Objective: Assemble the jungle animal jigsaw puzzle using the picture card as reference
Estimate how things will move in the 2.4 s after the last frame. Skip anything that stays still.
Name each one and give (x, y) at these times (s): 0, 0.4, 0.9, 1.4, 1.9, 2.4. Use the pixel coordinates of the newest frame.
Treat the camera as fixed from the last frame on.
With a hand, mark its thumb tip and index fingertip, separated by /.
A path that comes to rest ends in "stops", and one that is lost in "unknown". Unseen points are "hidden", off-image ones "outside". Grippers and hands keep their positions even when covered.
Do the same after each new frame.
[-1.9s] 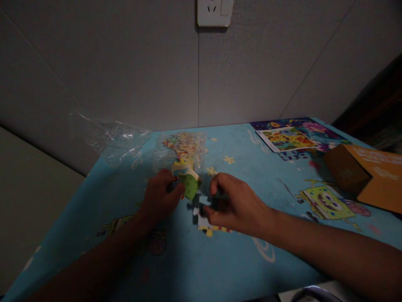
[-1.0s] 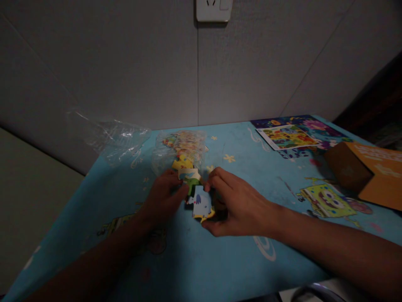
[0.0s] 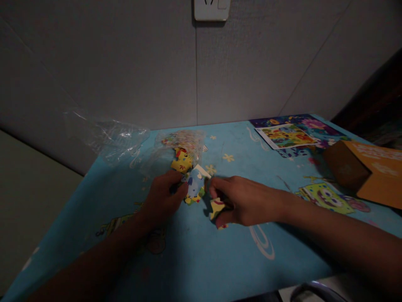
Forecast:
clear bag of yellow puzzle pieces: (181, 147) (181, 147) (180, 149) (184, 156) (188, 159) (191, 160)
stack of yellow and green puzzle pieces: (195, 185) (205, 196) (205, 186) (209, 170) hidden hidden
left hand: (186, 184)/(178, 194) (192, 193)/(189, 203) (168, 165)/(168, 169) (192, 188)/(193, 193) (194, 211)/(194, 181) (174, 177)/(176, 178)
right hand: (216, 226)/(215, 202) (201, 198)/(205, 190) (203, 174)/(207, 184) (209, 160)/(212, 174) (211, 171)/(212, 180) (222, 163)/(220, 162)

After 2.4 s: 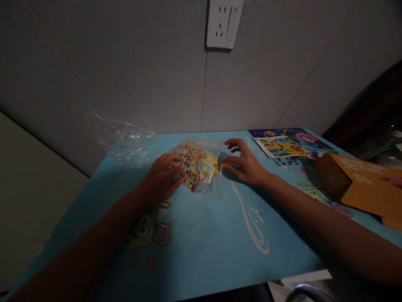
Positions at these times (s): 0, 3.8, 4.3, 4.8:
clear bag of yellow puzzle pieces: (196, 163) (193, 128) stops
jungle animal picture card: (281, 147) (281, 147) (254, 153) (230, 159)
purple forest animal jigsaw puzzle: (304, 144) (304, 144) (272, 152) (248, 157)
left hand: (181, 176)/(183, 177) (184, 174)/(190, 166) stops

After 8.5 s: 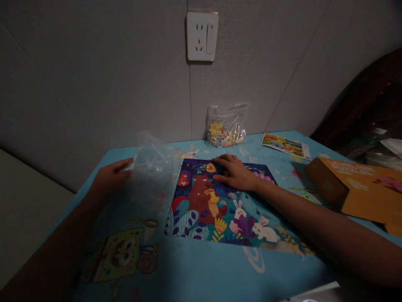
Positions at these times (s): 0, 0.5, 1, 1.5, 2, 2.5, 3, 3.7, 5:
purple forest animal jigsaw puzzle: (226, 204) (228, 217) (227, 227) (225, 228) (225, 228) (225, 228) (225, 228) (225, 228) (209, 234)
empty clear plastic bag: (151, 170) (150, 158) (142, 161) stops
stack of dark blue puzzle pieces: hidden hidden hidden (176, 186) (170, 182) (183, 188) (186, 192) (182, 196) (175, 180)
left hand: (132, 167)/(130, 162) (144, 186)/(153, 165) (182, 193)/(180, 181) (177, 190)/(176, 181) (171, 181)/(170, 177) (186, 193)/(187, 188) (187, 199)/(190, 191) (185, 199)/(187, 200) (178, 182)/(176, 184)
right hand: (212, 178)/(211, 161) (222, 197)/(206, 173) (195, 190)/(195, 175) (194, 189)/(194, 177) (194, 189)/(190, 177) (196, 185)/(193, 180) (196, 188)/(192, 186) (230, 187)/(222, 172) (199, 179)/(199, 179)

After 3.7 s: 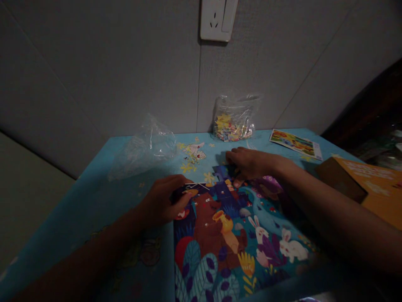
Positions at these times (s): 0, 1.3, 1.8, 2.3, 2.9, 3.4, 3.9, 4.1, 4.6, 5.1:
purple forest animal jigsaw puzzle: (231, 225) (215, 231) (215, 230) (216, 228) (206, 213) stops
stack of dark blue puzzle pieces: (187, 190) (179, 173) (190, 174) (190, 177) (182, 168) (176, 165) (186, 178) (186, 182) (188, 184) (188, 190)
left hand: (191, 193)/(192, 194) (184, 174)/(180, 176) (189, 182)/(188, 181) (192, 181)/(192, 180) (183, 175)/(183, 172) (175, 170)/(173, 172) (187, 183)/(187, 179) (190, 186)/(193, 177) (194, 189)/(195, 179) (198, 194)/(197, 190)
right hand: (236, 183)/(229, 167) (205, 173)/(205, 172) (203, 173)/(203, 175) (205, 183)/(206, 174) (205, 175)/(209, 173) (208, 168)/(211, 171) (210, 166)/(214, 169) (208, 168)/(212, 171) (210, 163)/(214, 171) (208, 166)/(211, 173)

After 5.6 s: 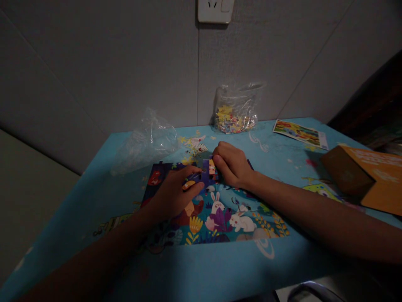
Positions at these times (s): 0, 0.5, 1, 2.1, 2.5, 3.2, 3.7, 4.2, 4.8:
stack of dark blue puzzle pieces: (192, 180) (187, 172) (188, 167) (189, 172) (189, 171) (192, 171) (193, 175) (198, 192) (190, 173)
stack of pink and purple puzzle pieces: hidden hidden hidden hidden hidden hidden (222, 174) (220, 165) (223, 161)
left hand: (200, 183)/(201, 177) (194, 175)/(193, 169) (190, 174)/(190, 164) (184, 176)/(195, 165) (186, 177)/(195, 164) (192, 177)/(201, 167) (191, 179)/(203, 170) (199, 200)/(217, 199) (193, 181)/(200, 163)
right hand: (215, 158)/(219, 166) (211, 158)/(218, 167) (204, 167)/(203, 162) (213, 176)/(211, 171) (211, 171)/(208, 172) (223, 191)/(216, 175) (227, 194)/(217, 174) (222, 169)/(224, 170) (223, 179)/(220, 162)

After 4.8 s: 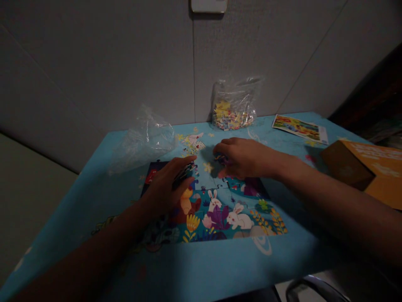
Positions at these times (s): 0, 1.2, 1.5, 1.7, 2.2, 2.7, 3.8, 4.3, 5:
stack of pink and purple puzzle pieces: (220, 159) (227, 161) (229, 151) (230, 148) (229, 171) (245, 160) (247, 170) (248, 172) (253, 164)
left hand: (190, 180)/(196, 161) (188, 179)/(187, 169) stops
right hand: (220, 177)/(217, 159) (227, 171)/(228, 157) (227, 157)/(233, 151) (229, 151)/(234, 147) (229, 179)/(226, 169) (245, 164)/(238, 153) (250, 180)/(251, 173) (250, 182)/(250, 173) (252, 174)/(249, 165)

